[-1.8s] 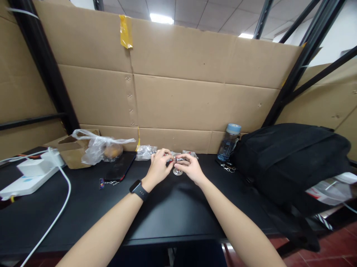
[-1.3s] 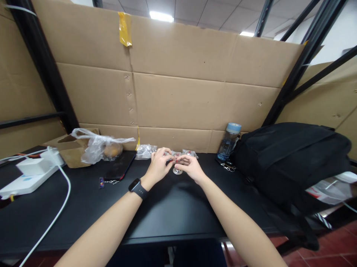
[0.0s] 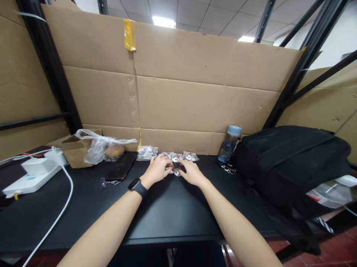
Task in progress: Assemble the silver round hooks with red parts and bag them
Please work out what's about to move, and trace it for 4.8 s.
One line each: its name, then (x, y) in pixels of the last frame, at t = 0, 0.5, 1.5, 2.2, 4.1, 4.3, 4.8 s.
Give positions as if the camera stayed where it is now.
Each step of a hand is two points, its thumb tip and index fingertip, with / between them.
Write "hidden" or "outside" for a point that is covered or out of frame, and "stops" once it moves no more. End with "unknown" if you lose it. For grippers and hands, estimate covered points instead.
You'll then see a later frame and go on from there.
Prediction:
silver round hook: (177, 172) (179, 173) (177, 161) (184, 161) (190, 166) (189, 166) (186, 172)
silver round hook: (170, 167) (171, 168) (174, 161) (182, 160) (188, 165) (188, 166) (185, 171)
small clear plastic bag: (147, 153) (147, 153) (147, 153) (148, 152) (180, 172) (179, 171) (176, 167)
left hand: (172, 168)/(172, 168) (169, 165)/(170, 167) (174, 162)/(174, 163) (151, 157)/(153, 155) (177, 187)/(181, 182) (175, 185)/(181, 181) (172, 186)/(180, 180)
right hand: (179, 170)/(176, 163) (182, 169)/(181, 172) (177, 162)/(179, 163) (183, 159)/(182, 156) (188, 171)/(185, 164) (188, 173)/(184, 167) (183, 178)/(184, 174)

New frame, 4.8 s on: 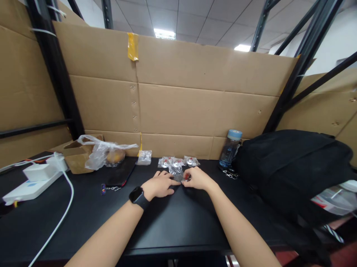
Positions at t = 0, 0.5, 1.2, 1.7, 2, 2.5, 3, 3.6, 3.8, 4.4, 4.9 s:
silver round hook: (187, 177) (186, 178) (183, 174) (178, 177) (178, 179) hidden hidden hidden (177, 175) (177, 170) (178, 169)
left hand: (173, 192)/(181, 186) (172, 192)/(180, 187) (171, 192)/(181, 188) (171, 192)/(180, 189) (169, 186)/(178, 177) (171, 170)/(171, 170) (170, 174)/(173, 176) (172, 173)/(173, 174) stops
right hand: (184, 184)/(185, 180) (182, 183)/(183, 181) (181, 181)/(179, 173) (180, 173)/(179, 167) (184, 173)/(178, 172) (183, 173)/(184, 173) (185, 175)/(180, 175) (183, 172)/(180, 170) stops

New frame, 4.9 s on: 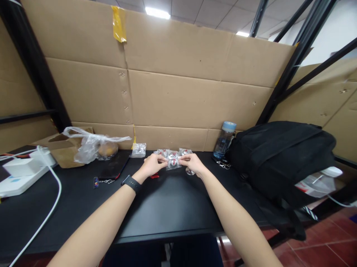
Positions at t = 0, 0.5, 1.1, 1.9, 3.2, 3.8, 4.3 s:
silver round hook: (190, 172) (190, 172) (190, 172) (191, 170) (178, 157) stops
small red hook part: hidden hidden (155, 173) (164, 165) (172, 158) stops
small clear plastic bag: (173, 162) (174, 161) (184, 156) stops
left hand: (168, 164)/(168, 163) (168, 161)/(168, 161) (157, 164)/(160, 164) (162, 165)/(162, 166) (171, 159)/(172, 160) stops
right hand: (177, 163)/(177, 161) (177, 164)/(179, 163) (187, 161)/(188, 160) (191, 179)/(187, 170) (173, 167)/(174, 155) (173, 166)/(174, 157) (175, 160)/(174, 161)

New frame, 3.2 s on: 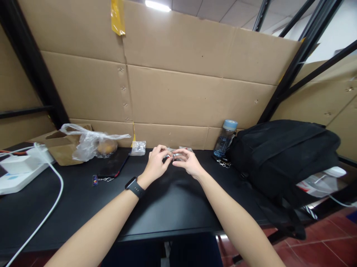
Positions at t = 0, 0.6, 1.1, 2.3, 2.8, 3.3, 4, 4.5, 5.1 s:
silver round hook: (178, 156) (176, 156) (176, 156) (173, 170) stops
silver round hook: hidden hidden hidden (188, 169) (190, 165) (181, 156) (177, 155) (178, 157) (173, 161)
small red hook part: (172, 156) (171, 157) (173, 158) (173, 168) stops
small red hook part: hidden hidden hidden hidden (160, 159) (166, 154) (171, 155) (173, 158) (175, 160)
left hand: (171, 157)/(172, 158) (171, 158)/(172, 158) (172, 158)/(172, 158) (153, 170)/(155, 172) (159, 160)/(161, 162) (170, 156)/(170, 156) (171, 155)/(172, 156) (173, 157)/(174, 158) (174, 166)/(176, 157)
right hand: (174, 165)/(174, 154) (173, 165)/(175, 155) (175, 158)/(174, 160) (185, 176)/(183, 165) (191, 172)/(187, 165) (176, 162)/(176, 152) (175, 159)/(175, 157) (175, 159)/(176, 160) (176, 161)/(177, 162)

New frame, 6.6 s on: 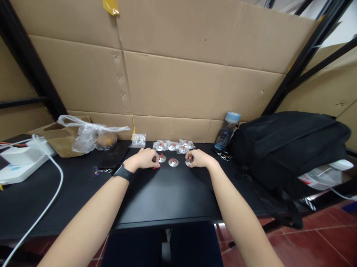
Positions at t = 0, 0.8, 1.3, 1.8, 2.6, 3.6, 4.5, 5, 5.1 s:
silver round hook: (173, 162) (173, 162) (173, 162) (174, 164) (175, 164) (175, 150) (174, 149) (180, 148) (180, 148)
silver round hook: (162, 159) (162, 159) (162, 159) (162, 159) (159, 159) (167, 149) (173, 148) (179, 148) (179, 148)
small clear plastic bag: (138, 140) (139, 140) (139, 140) (168, 145) (166, 146) (169, 145) (168, 145) (169, 151) (169, 152)
left hand: (160, 164)/(157, 166) (136, 146)/(140, 146) (139, 139)/(140, 140) (164, 149)/(166, 148) (158, 155)/(157, 159) (170, 148)/(170, 148) (167, 145)/(168, 144) (163, 161)/(166, 159) (164, 162)/(167, 159)
right hand: (190, 166)/(186, 160) (178, 165)/(170, 157) (178, 164)/(170, 157) (178, 163)/(172, 164) (177, 163)/(172, 163) (174, 149)/(175, 140) (176, 148)/(175, 142) (181, 147)/(181, 142) (180, 147)/(181, 142)

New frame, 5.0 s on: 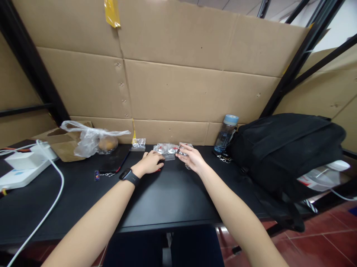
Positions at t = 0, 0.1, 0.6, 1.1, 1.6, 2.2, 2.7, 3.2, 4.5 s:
silver round hook: (180, 151) (180, 151) (181, 153) (180, 161) (178, 160) (176, 158) (171, 158) hidden hidden
silver round hook: (178, 151) (178, 151) (180, 153) (179, 161) (177, 160) (174, 158) hidden hidden hidden
small clear plastic bag: (168, 154) (168, 155) (170, 157) (171, 159) stops
left hand: (163, 164)/(166, 162) (164, 165)/(167, 162) (165, 166)/(167, 165) (164, 168)/(171, 167) (164, 170)/(172, 169) (164, 170)/(172, 169) (164, 170)/(173, 171) (164, 170)/(170, 171) (162, 160)/(167, 158)
right hand: (180, 150)/(180, 145) (179, 150)/(180, 145) (178, 159)/(175, 149) (178, 169)/(174, 161) (175, 168)/(174, 161) (175, 165)/(174, 157) (173, 160)/(174, 151) (172, 158)/(172, 153) (177, 161)/(173, 162)

